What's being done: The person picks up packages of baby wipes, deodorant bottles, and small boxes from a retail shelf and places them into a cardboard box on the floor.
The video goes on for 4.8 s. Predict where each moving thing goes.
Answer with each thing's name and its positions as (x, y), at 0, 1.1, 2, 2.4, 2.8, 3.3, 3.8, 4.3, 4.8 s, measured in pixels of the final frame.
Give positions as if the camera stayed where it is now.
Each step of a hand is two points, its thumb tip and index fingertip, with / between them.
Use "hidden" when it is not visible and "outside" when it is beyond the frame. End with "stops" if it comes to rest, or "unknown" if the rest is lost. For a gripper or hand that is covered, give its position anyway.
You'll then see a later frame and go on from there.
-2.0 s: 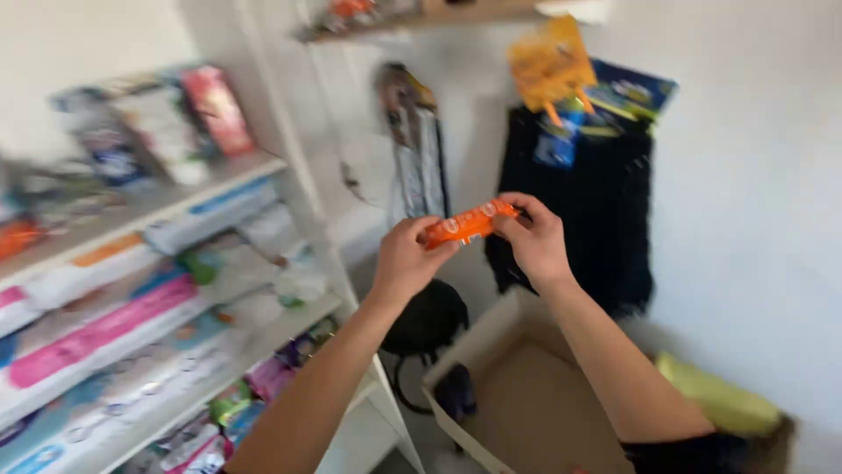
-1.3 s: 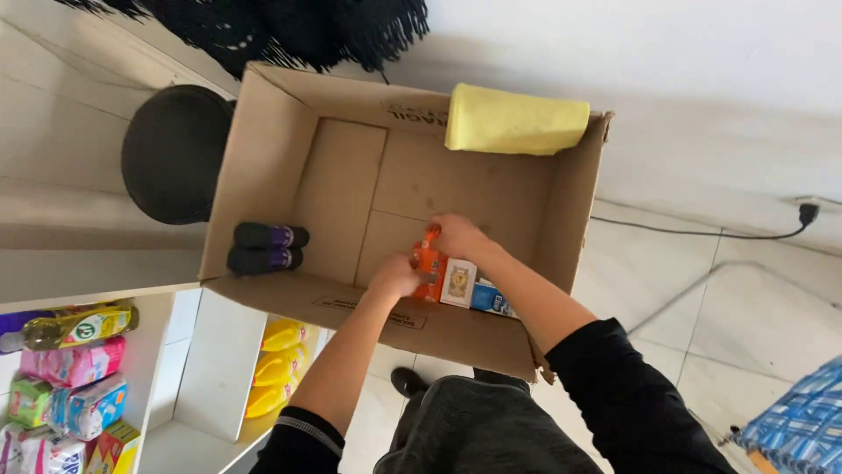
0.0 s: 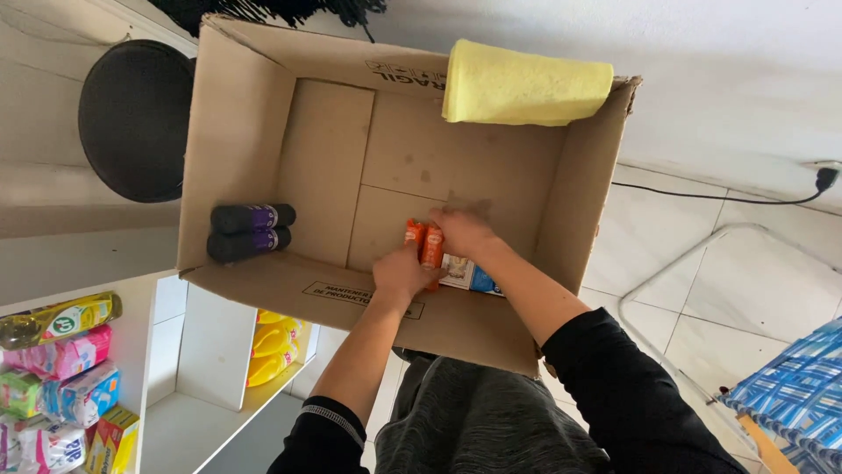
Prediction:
orange wipes packet: (413, 245) hidden hidden hidden hidden (417, 277) (417, 277) hidden hidden
orange wipes packet: outside outside outside outside hidden hidden (431, 224) (426, 248) (428, 252)
left hand: (446, 273)/(417, 251) outside outside outside unknown
right hand: (441, 245)/(436, 227) outside outside outside unknown

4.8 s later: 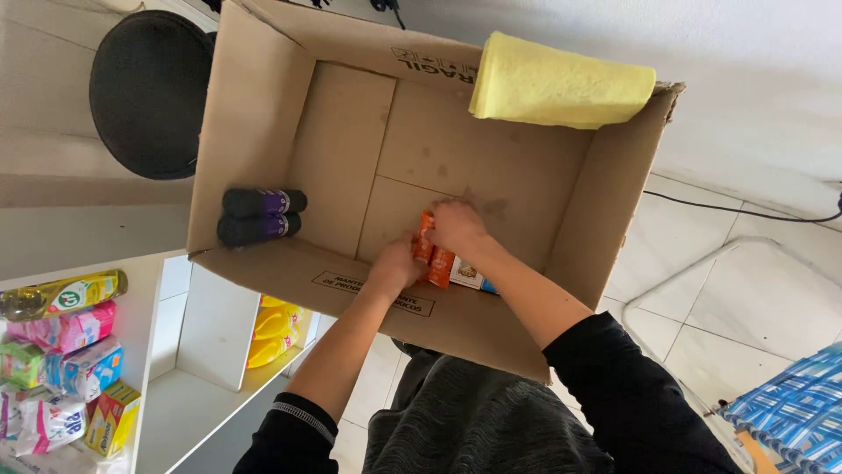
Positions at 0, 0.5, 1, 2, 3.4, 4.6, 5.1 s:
orange wipes packet: (424, 240) (420, 272) stops
thin white patterned box: outside outside outside outside hidden (416, 225) (421, 244)
left hand: (424, 263)/(417, 242) (405, 259)/(387, 233) (99, 443)/(86, 440) outside unknown
right hand: (428, 234)/(434, 218) (380, 210)/(384, 183) (28, 433)/(43, 405) unknown

